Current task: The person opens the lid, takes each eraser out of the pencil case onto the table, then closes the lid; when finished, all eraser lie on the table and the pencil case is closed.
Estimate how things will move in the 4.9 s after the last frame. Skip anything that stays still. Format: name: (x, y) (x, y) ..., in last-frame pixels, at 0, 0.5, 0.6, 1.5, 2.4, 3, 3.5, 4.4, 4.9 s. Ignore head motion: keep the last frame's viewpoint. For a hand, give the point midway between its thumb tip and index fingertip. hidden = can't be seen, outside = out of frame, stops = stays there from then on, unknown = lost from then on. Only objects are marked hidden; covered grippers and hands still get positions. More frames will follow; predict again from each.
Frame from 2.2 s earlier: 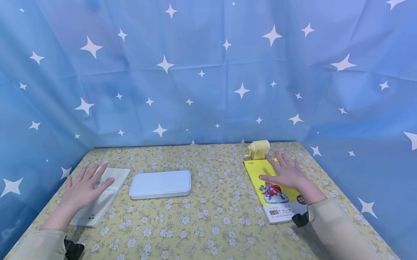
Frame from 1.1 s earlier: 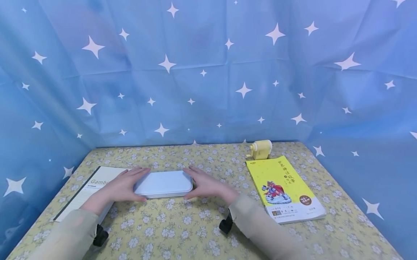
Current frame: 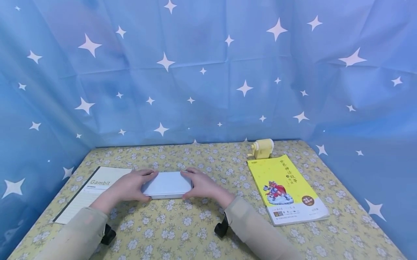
pale blue pencil case: (167, 185) (167, 185) (167, 185) (164, 185) (162, 180) (163, 177) stops
left hand: (160, 185) (159, 186) (159, 186) (156, 182) (142, 171) (146, 164) (147, 167) (146, 175) (148, 177)
right hand: (186, 184) (186, 184) (186, 184) (185, 176) (193, 159) (196, 160) (194, 169) (193, 173) (193, 174)

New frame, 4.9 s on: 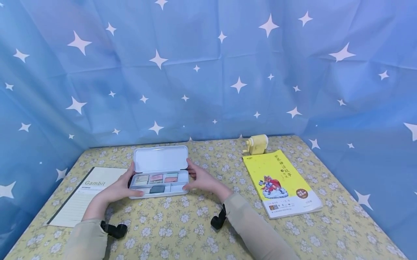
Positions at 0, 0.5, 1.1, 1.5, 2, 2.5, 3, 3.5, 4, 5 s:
light blue eraser: (171, 176) (171, 176) (171, 176) (171, 176) (171, 176) (171, 176) (171, 176) (172, 175) (172, 175) (181, 171)
right hand: (189, 172) (189, 171) (184, 172) (180, 173) (175, 175) (177, 174) (177, 176) (176, 176) (177, 177) (185, 171)

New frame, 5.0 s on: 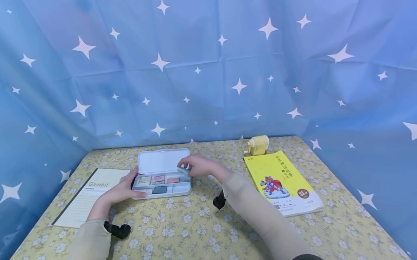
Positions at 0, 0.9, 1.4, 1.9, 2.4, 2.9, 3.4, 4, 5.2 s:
light blue eraser: (183, 171) (201, 171) (207, 170) (210, 169) (209, 171) (208, 173) stops
right hand: (187, 171) (204, 172) (211, 172) (213, 171) (212, 173) (211, 175) (211, 177) (211, 172) (180, 175)

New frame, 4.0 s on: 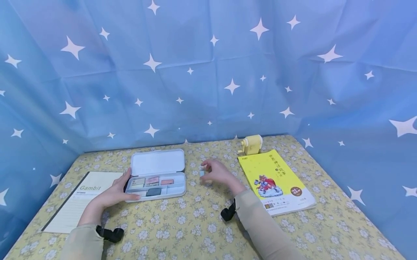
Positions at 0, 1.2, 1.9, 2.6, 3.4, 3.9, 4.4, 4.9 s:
pink eraser: (167, 182) (167, 182) (167, 182) (167, 181) (168, 178) (180, 169) (193, 167) (207, 165)
right hand: (205, 172) (174, 176) (172, 179) (172, 181) (173, 177) (183, 168) (196, 166) (212, 168)

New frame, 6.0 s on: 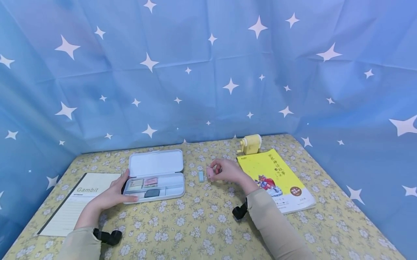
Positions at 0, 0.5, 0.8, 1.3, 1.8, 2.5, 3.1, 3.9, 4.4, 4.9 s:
right hand: (215, 174) (215, 177) (215, 177) (215, 177) (215, 174) (185, 169) (161, 177) (155, 185) stops

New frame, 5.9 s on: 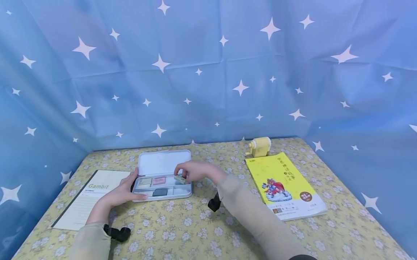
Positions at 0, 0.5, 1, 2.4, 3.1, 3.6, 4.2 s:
pale green eraser: (180, 178) (194, 175) (212, 170) (229, 174) stops
right hand: (185, 179) (198, 175) (216, 171) (234, 176) (233, 176) (233, 177) (224, 167)

